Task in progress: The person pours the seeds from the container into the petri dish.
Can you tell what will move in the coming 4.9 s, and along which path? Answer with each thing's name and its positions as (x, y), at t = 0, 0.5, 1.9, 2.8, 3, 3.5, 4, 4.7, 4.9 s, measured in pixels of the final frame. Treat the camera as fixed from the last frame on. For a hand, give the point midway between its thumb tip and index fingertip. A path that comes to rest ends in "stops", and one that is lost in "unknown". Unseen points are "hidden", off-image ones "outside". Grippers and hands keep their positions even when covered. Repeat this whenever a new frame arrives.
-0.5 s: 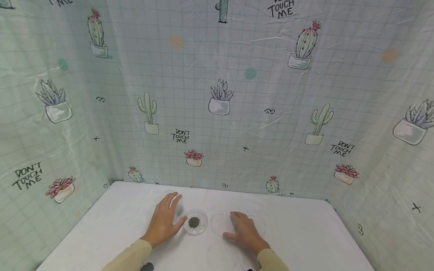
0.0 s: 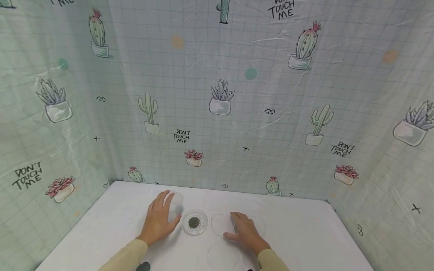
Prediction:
translucent plastic seed container: (170, 205) (170, 205) (170, 203) (172, 201) (174, 200) (181, 200) (189, 200) (195, 203) (197, 203)
left hand: (175, 205) (171, 204) (166, 204) (167, 201) (170, 201) (178, 201) (185, 201) (191, 203) (193, 203)

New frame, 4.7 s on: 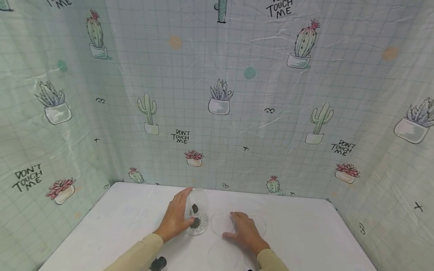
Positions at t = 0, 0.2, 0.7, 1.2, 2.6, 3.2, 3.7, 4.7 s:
translucent plastic seed container: (195, 204) (197, 204) (201, 205) (204, 207) (211, 210) (213, 211) (215, 212) (218, 213)
left hand: (192, 204) (193, 204) (198, 205) (201, 207) (210, 209) (212, 210) (215, 211) (218, 211)

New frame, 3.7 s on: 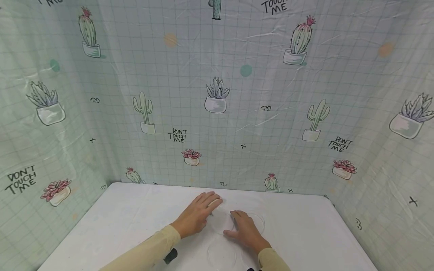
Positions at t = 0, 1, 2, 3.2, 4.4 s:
translucent plastic seed container: (213, 211) (216, 212) (216, 211) (209, 207) (195, 203)
left hand: (213, 209) (216, 210) (217, 210) (205, 207) (190, 204)

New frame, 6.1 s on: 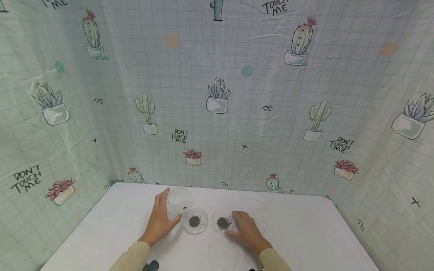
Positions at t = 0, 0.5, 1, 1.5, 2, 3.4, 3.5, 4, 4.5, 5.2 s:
translucent plastic seed container: (178, 202) (175, 202) (173, 205) (171, 208) stops
left hand: (173, 202) (170, 205) (168, 207) (167, 207) (174, 208) (197, 222) (198, 223) (204, 230) (209, 238) (217, 249)

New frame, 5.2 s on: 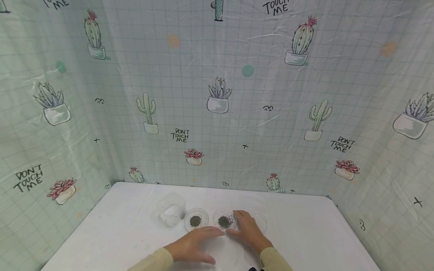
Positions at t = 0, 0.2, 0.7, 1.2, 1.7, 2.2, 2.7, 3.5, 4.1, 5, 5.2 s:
clear petri dish lid: (224, 254) (224, 254) (224, 254) (224, 254) (221, 254) (218, 250) (216, 240) (219, 228) (222, 224) stops
left hand: (218, 249) (220, 253) (223, 257) (226, 258) (223, 256) (220, 250) (219, 241) (220, 229) (224, 225) stops

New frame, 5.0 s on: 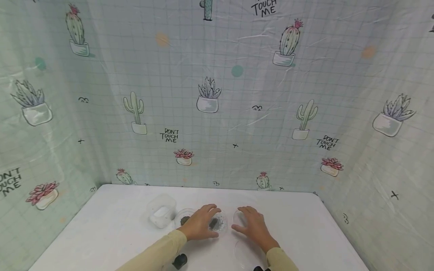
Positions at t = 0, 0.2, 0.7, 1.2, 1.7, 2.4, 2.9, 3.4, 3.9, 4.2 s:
left hand: (218, 223) (218, 223) (218, 223) (218, 223) (218, 223) (215, 220) (210, 218) (204, 217) (200, 217) (197, 215)
right hand: (234, 218) (235, 218) (239, 219) (244, 220) stops

